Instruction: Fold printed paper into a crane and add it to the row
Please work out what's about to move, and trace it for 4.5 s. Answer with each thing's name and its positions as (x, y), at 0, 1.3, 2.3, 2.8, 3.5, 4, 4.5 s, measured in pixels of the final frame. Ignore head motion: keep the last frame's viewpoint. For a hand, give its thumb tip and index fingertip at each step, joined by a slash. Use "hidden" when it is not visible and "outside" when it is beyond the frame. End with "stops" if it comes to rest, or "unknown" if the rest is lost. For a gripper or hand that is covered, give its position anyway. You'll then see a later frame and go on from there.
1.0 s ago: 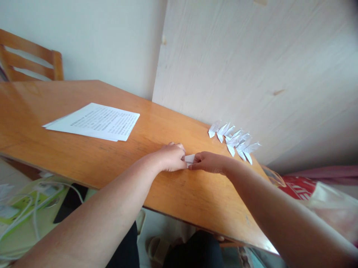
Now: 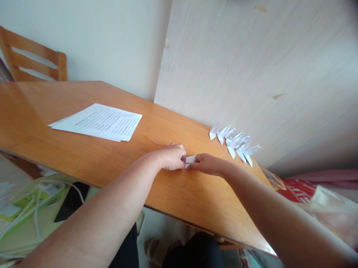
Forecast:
partly folded paper crane: (190, 161) (191, 161) (194, 163) (195, 163) (197, 163) (199, 163) (200, 165)
left hand: (185, 168)/(182, 167) (191, 166)/(183, 165) (186, 165)/(185, 161) (186, 165)/(186, 161) (187, 165)/(188, 161) (186, 163)/(193, 166) (190, 163)/(192, 167)
right hand: (189, 169)/(194, 171) (190, 169)/(194, 170) (197, 170)/(204, 170) (201, 171)/(207, 170) (213, 173)/(211, 170) (215, 162)/(214, 160) (211, 168)/(209, 165)

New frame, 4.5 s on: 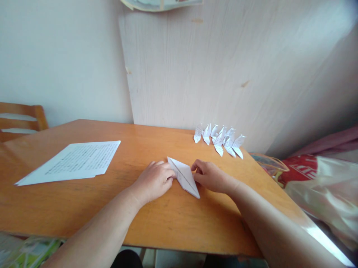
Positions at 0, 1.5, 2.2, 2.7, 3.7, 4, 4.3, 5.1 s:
partly folded paper crane: (184, 176) (180, 181) (180, 180) stops
left hand: (172, 178)/(177, 181) (173, 190)/(178, 179) (172, 187)/(173, 185) (174, 186)/(175, 187) (172, 178)/(172, 184) (172, 180)/(171, 186) (174, 178)/(171, 184) (172, 182)/(169, 183)
right hand: (196, 176)/(193, 173) (190, 186)/(184, 182) (187, 185)/(185, 188) (187, 184)/(181, 188) (186, 181)/(187, 181) (185, 180)/(186, 180) (185, 179)/(187, 179) (185, 184)/(184, 182)

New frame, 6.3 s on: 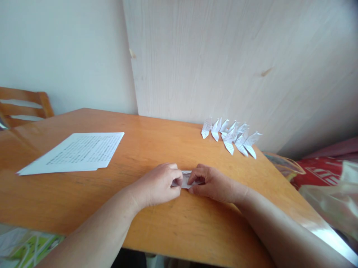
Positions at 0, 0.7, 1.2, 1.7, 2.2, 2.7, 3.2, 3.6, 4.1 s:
left hand: (175, 187)/(178, 190) (177, 187)/(178, 189) (181, 181)/(176, 187) (181, 177)/(177, 185) (181, 183)/(175, 188) stops
right hand: (194, 191)/(191, 188) (192, 188)/(188, 189) (193, 181)/(194, 186) (194, 181)/(193, 182) (193, 183)/(195, 186) (193, 181)/(193, 180) (194, 181)/(192, 179) (192, 182)/(193, 185) (191, 179)/(194, 182)

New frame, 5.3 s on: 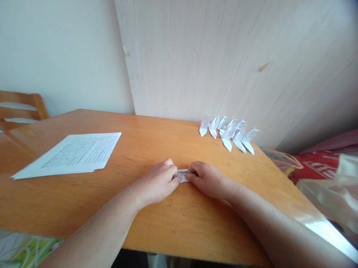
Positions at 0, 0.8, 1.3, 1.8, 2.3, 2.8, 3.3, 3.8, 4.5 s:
partly folded paper crane: (182, 176) (183, 176) (184, 176) (187, 175) (191, 175) (192, 175) (181, 176) stops
left hand: (181, 176)/(174, 184) (178, 179)/(178, 178) (180, 178)/(183, 177) (184, 178)/(184, 175) (182, 178)/(184, 175) (182, 178)/(183, 175) (182, 177)/(182, 175) (184, 177)/(181, 175) (169, 178)/(175, 174)
right hand: (189, 175)/(191, 179) (189, 178)/(191, 178) (189, 177)/(195, 175) (188, 178)/(198, 175) (201, 180)/(207, 174) (209, 165)/(205, 165) (186, 208)/(183, 173) (184, 227)/(183, 173) (184, 229)/(182, 174)

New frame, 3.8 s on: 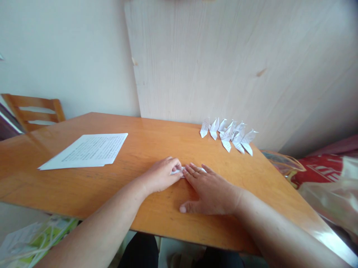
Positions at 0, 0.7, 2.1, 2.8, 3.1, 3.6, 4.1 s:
partly folded paper crane: (182, 172) (181, 172) (180, 172) (181, 172) (182, 170) (193, 163) (196, 162)
left hand: (183, 172)/(181, 172) (170, 174)/(175, 170) (167, 177)/(171, 173) (176, 173)/(181, 172) (177, 172)/(179, 170) (193, 162)/(191, 164) (197, 159)/(193, 164)
right hand: (180, 214)/(182, 169) (180, 215)/(182, 170) (181, 214)/(182, 171) (189, 183)/(182, 177) (190, 172)/(183, 173) (197, 162)/(193, 166) (199, 159)/(202, 166)

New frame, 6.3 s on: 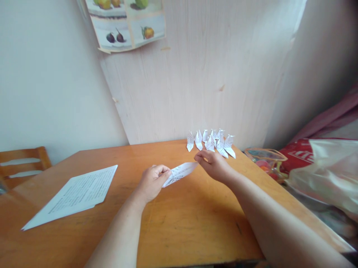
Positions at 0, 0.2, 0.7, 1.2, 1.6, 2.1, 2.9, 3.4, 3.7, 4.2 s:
partly folded paper crane: (180, 173) (177, 168) (178, 166) (181, 172) (182, 171) (182, 172) (176, 177) (173, 177) (167, 175) (178, 182)
left hand: (171, 172)/(170, 178) (170, 168)/(171, 171) (175, 166)/(176, 168) (180, 171)/(179, 175) (180, 172)/(179, 175) (182, 174)/(178, 175) (179, 168)/(184, 167) (176, 168)/(179, 166) (169, 164)/(171, 163) (184, 172)/(188, 172)
right hand: (198, 158)/(197, 163) (198, 153)/(196, 158) (181, 168)/(179, 172) (182, 170)/(185, 175) (181, 171)/(184, 177) (180, 172)/(182, 178) (180, 176)/(181, 184) (175, 180)/(178, 188) (176, 185)/(183, 194) (182, 170)/(181, 176)

